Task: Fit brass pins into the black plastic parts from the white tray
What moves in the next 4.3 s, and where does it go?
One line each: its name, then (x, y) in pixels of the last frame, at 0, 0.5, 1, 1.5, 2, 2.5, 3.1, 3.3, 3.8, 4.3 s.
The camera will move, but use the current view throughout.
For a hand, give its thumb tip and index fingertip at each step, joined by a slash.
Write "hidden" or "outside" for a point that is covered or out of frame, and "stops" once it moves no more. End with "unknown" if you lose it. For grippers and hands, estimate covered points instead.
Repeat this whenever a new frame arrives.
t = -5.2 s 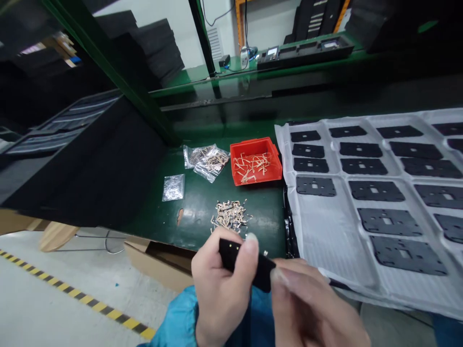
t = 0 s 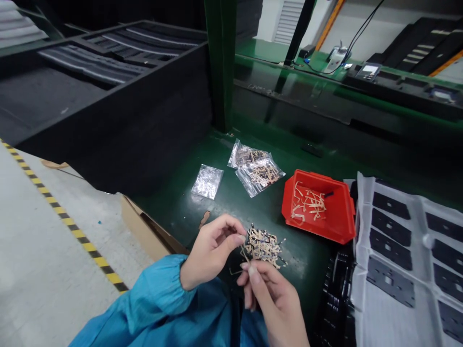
black plastic plate: (391, 281) (391, 281) (391, 281) (391, 281) (391, 281) outside outside outside outside outside
brass pin strip: (245, 254) (254, 269) (349, 278) (274, 346) outside hidden outside outside outside hidden
left hand: (243, 234)/(243, 239) (246, 260)/(256, 255) (219, 199)/(231, 195) outside/(289, 252) (375, 295)/(375, 261) (450, 333)/(453, 335) outside outside (392, 344)/outside (377, 326)/(372, 339)
right hand: (251, 268)/(241, 271) (262, 276)/(253, 284) (294, 272)/(320, 253) (305, 315)/(275, 318) unknown

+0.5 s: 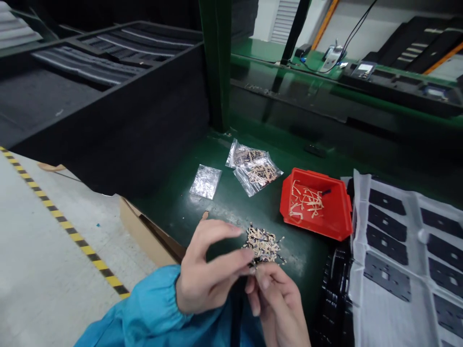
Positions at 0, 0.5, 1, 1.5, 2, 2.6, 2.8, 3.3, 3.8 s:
black plastic plate: (388, 278) (388, 278) (388, 278) (388, 278) outside outside outside outside outside
brass pin strip: (253, 267) (347, 274) (274, 343) outside hidden outside outside (392, 345) hidden
left hand: (245, 259)/(255, 253) (217, 199)/(229, 194) outside/(287, 250) (373, 290)/(372, 257) (446, 326)/(449, 328) outside outside (389, 337)/outside (374, 321)/(369, 333)
right hand: (262, 274)/(252, 282) (294, 269)/(318, 250) (304, 311)/(275, 315) unknown

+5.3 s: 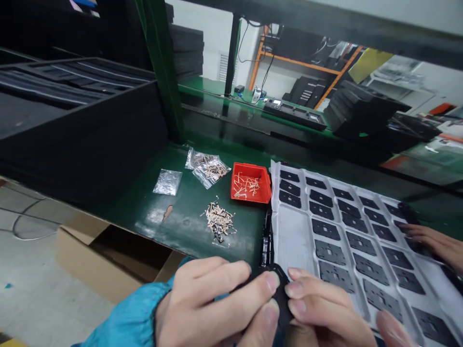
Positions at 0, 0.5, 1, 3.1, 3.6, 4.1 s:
black plastic plate: (265, 294) (270, 306) (279, 304) (238, 142) hidden hidden
left hand: (263, 301)/(277, 289) (263, 311)/(279, 298) (266, 297)/(280, 311) (247, 136)/(241, 137) (219, 197)/(220, 193) (215, 187)/(213, 188)

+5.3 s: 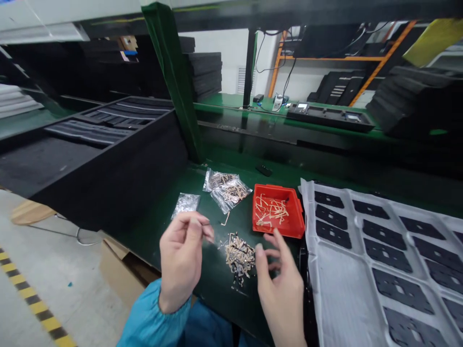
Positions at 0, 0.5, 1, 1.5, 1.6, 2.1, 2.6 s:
black plastic plate: (333, 235) (333, 235) (359, 232) (371, 339) (365, 338) outside outside
brass pin strip: (211, 241) (279, 280) outside outside (389, 346) outside (357, 343)
left hand: (203, 221)/(209, 227) (274, 256)/(283, 243) (361, 240)/(363, 234) outside outside outside (326, 330)/outside
right hand: (259, 253)/(264, 240) (293, 284)/(280, 296) outside outside outside outside outside

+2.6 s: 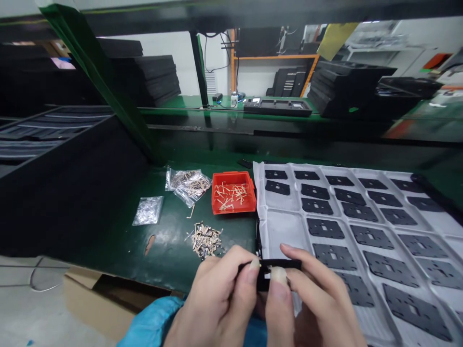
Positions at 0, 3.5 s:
left hand: (247, 267)/(261, 286) (184, 220)/(194, 223)
right hand: (278, 276)/(271, 270) (212, 271)/(216, 264)

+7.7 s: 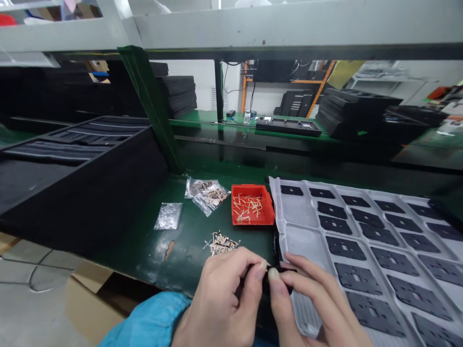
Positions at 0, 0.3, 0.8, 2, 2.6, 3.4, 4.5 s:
black plastic plate: (266, 281) (272, 277) (276, 283) (279, 297) (272, 292) (274, 288) (294, 314)
left hand: (255, 262)/(265, 278) (258, 258)/(260, 280) (265, 262)/(261, 291) (256, 269)/(260, 306) (253, 265)/(257, 303) (260, 275)/(270, 293) (271, 313)/(284, 303)

